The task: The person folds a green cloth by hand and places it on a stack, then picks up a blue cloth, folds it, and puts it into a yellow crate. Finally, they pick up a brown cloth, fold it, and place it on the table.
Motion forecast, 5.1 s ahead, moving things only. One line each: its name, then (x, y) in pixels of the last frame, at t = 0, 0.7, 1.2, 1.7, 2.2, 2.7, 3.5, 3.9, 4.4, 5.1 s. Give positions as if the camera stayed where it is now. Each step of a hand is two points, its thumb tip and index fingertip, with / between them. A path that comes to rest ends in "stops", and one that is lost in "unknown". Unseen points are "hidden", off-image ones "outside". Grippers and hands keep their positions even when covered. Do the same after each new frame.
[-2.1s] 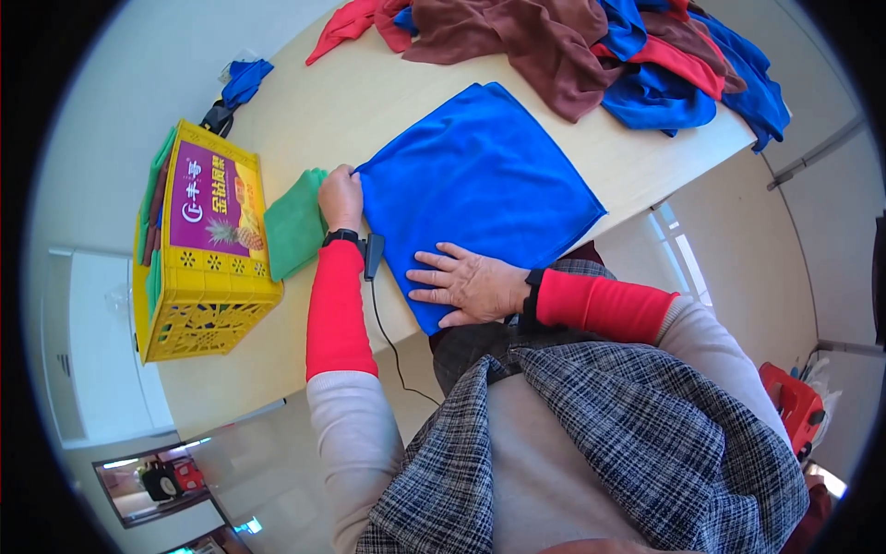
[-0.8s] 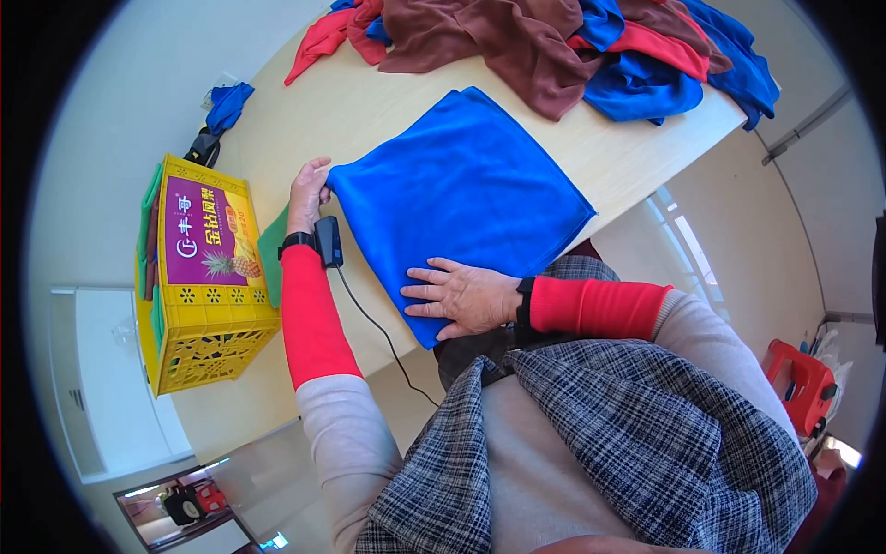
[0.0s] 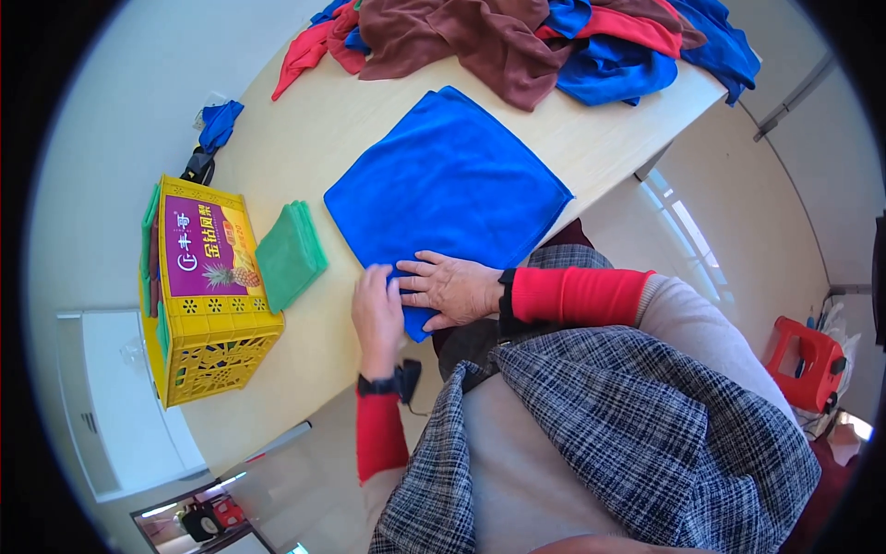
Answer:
blue cloth: (446, 194) (442, 200) (433, 223) (431, 208) (445, 224) (451, 230) (459, 230) (454, 231) (456, 233) (441, 197)
left hand: (395, 279)/(389, 268) (406, 311)/(387, 295) (360, 290)/(351, 275) (472, 241)/(469, 234) (466, 120)/(467, 109) (468, 126)/(468, 121) (482, 119)/(476, 116) (477, 116)/(470, 114) (474, 119)/(463, 117) (461, 232)/(438, 225)
right hand: (427, 332)/(400, 300) (446, 294)/(426, 263) (496, 269)/(490, 249) (503, 120)/(505, 113) (491, 123)/(490, 117) (494, 111)/(489, 101) (490, 111)/(487, 112) (485, 108)/(479, 107) (484, 111)/(473, 108) (482, 69)/(468, 74)

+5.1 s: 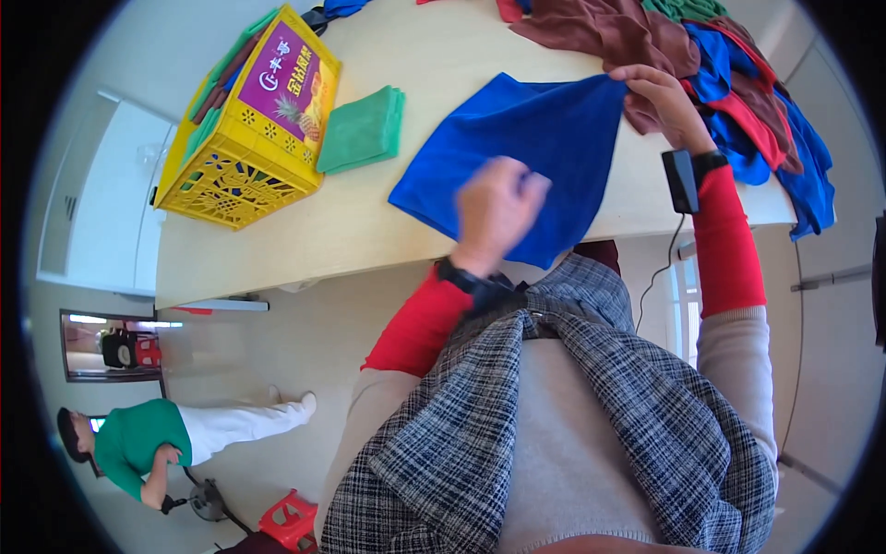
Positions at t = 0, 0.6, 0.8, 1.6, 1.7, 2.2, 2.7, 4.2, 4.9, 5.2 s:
blue cloth: (533, 152) (518, 171) (516, 175) (475, 156) (461, 166) (490, 113) (466, 108) (474, 171) (500, 177) (499, 174)
stack of folded green cloths: (363, 130) (361, 109) (354, 106) stops
left hand: (537, 189)/(521, 171) (378, 144)/(364, 113) (380, 134)/(365, 105) (592, 127)/(546, 107) (563, 118)/(531, 106) (405, 175)/(405, 179) (305, 122)/(307, 121) (384, 251)/(390, 242) (535, 83)/(545, 87) (532, 77)/(538, 79)
right hand: (628, 75)/(614, 72) (647, 119)/(635, 115) (648, 118)/(636, 113) (561, 26)/(537, 17) (544, 26)/(523, 20) outside outside (593, 230)/(584, 230) stops

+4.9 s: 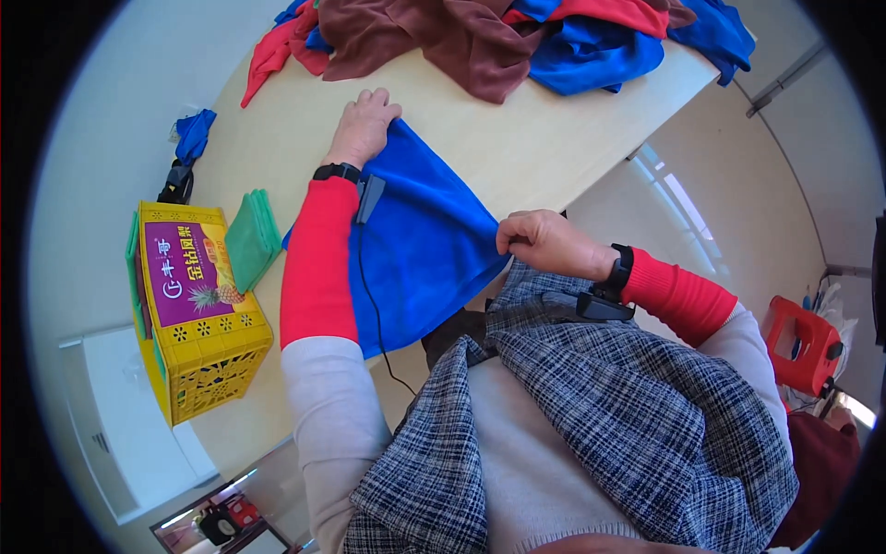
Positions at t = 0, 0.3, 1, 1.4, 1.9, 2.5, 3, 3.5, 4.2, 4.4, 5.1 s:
blue cloth: (404, 242) (402, 240) (397, 235) (389, 249) (393, 240) (396, 241) (386, 250) (382, 251) (391, 248) (396, 252) (402, 243)
left hand: (381, 119)/(393, 113) (375, 112)/(383, 110) (373, 203)/(366, 182) (333, 305)/(327, 311) (334, 288)/(332, 301) (328, 299)/(322, 305) (371, 321)/(351, 296) (410, 321)/(389, 290) (378, 329)/(355, 304) (352, 275)/(329, 251) (349, 235)/(322, 217)
right hand: (515, 247)/(506, 249) (516, 246)/(507, 250) (526, 238)/(517, 238) (441, 175)/(431, 159) (416, 177)/(412, 133) (415, 180)/(413, 136) unknown

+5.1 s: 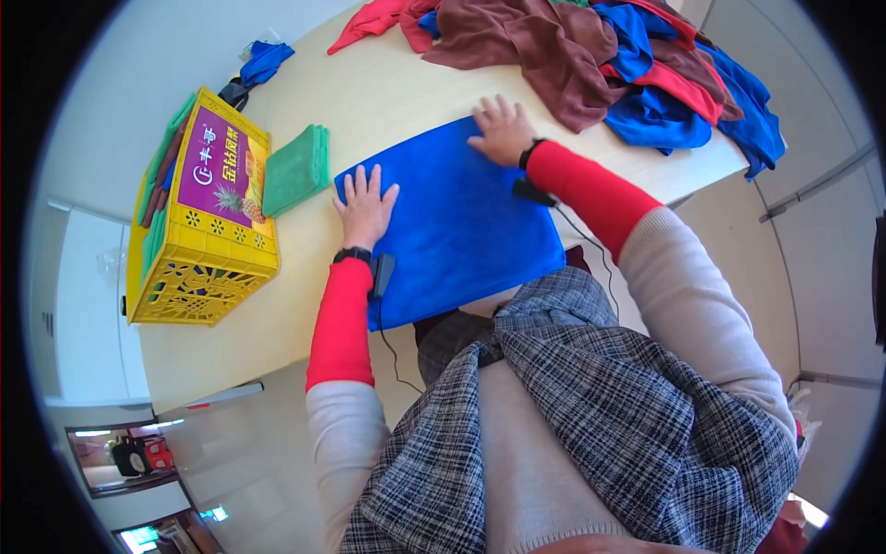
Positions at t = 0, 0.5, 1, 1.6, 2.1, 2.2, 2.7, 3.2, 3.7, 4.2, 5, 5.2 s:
blue cloth: (446, 222) (445, 219) (438, 219) (451, 225) (447, 247) (445, 246) (430, 215) stops
left hand: (399, 196)/(380, 170) (385, 240)/(368, 211) (422, 310)/(407, 270) (378, 324)/(386, 303) (372, 342)/(377, 330) (366, 335)/(366, 326) (351, 229)/(345, 223) (350, 254)/(324, 238) (351, 263)/(325, 241) (348, 271)/(324, 254) (390, 239)/(363, 219) (380, 242)/(352, 224)
right hand: (467, 143)/(473, 112) (491, 174)/(494, 138) (498, 248)/(490, 206) (561, 245)/(538, 212) (555, 259)/(529, 237) (552, 248)/(531, 232) (484, 150)/(500, 156) (498, 162)/(513, 168) (509, 176)/(522, 172) (518, 175)/(525, 162) (467, 192)/(470, 155) (476, 185)/(480, 150)

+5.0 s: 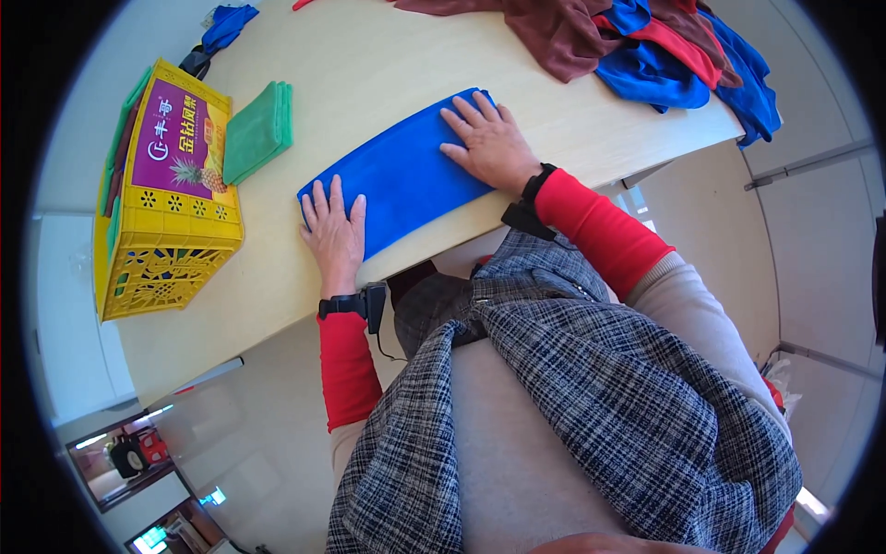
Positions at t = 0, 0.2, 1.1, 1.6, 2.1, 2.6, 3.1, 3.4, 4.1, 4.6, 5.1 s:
blue cloth: (404, 175) (404, 177) (406, 194) (421, 189) (392, 197) (434, 165) (434, 170) (434, 169) (430, 176) stops
left hand: (361, 199)/(331, 180) (350, 203)/(320, 186) (341, 229)/(309, 221) (338, 233)/(333, 232) (305, 202)/(308, 185) (431, 129)/(421, 130) (399, 162)/(388, 159) (415, 196)/(396, 164) (440, 219)/(392, 165) unknown
right hand: (444, 145)/(448, 106) (454, 138)/(458, 101) (462, 160)/(468, 115) (424, 254)/(421, 174) (398, 268)/(387, 193) (433, 282)/(425, 235) (441, 275)/(424, 236) (450, 274)/(430, 240) (409, 180)/(408, 139) (410, 175)/(411, 135) (410, 172)/(411, 133)

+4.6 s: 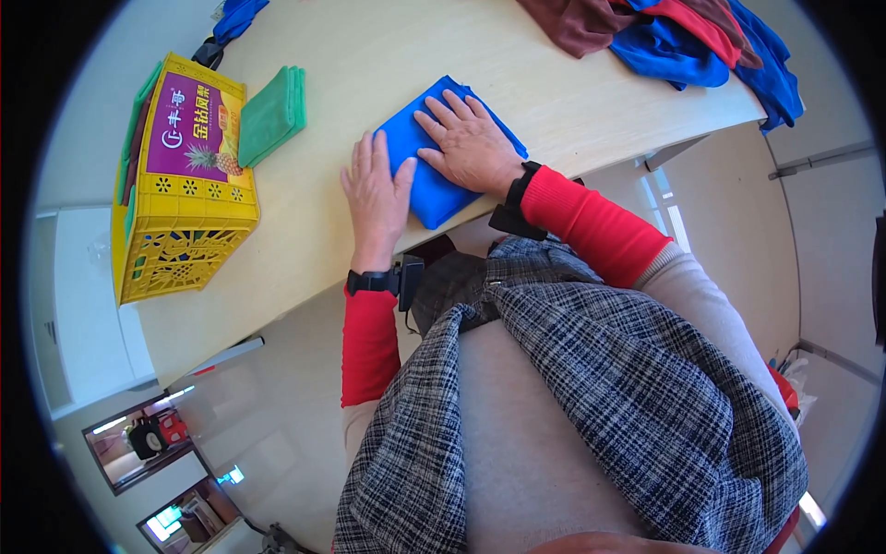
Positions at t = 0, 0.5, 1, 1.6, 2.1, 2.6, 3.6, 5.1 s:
blue cloth: (440, 152) (439, 153) (444, 147) (435, 152) (442, 146) (437, 158) (251, 149) (262, 84)
stack of folded green cloths: (273, 115) (273, 115) (273, 115) (273, 115) (273, 115) (273, 115) (273, 115) (222, 122)
right hand: (420, 151)/(421, 111) (421, 148)/(422, 109) (404, 174)/(398, 135) (443, 123)/(447, 88) (421, 159)/(415, 121) (447, 134)/(455, 93) (494, 164)/(487, 127) (498, 168)/(485, 132)

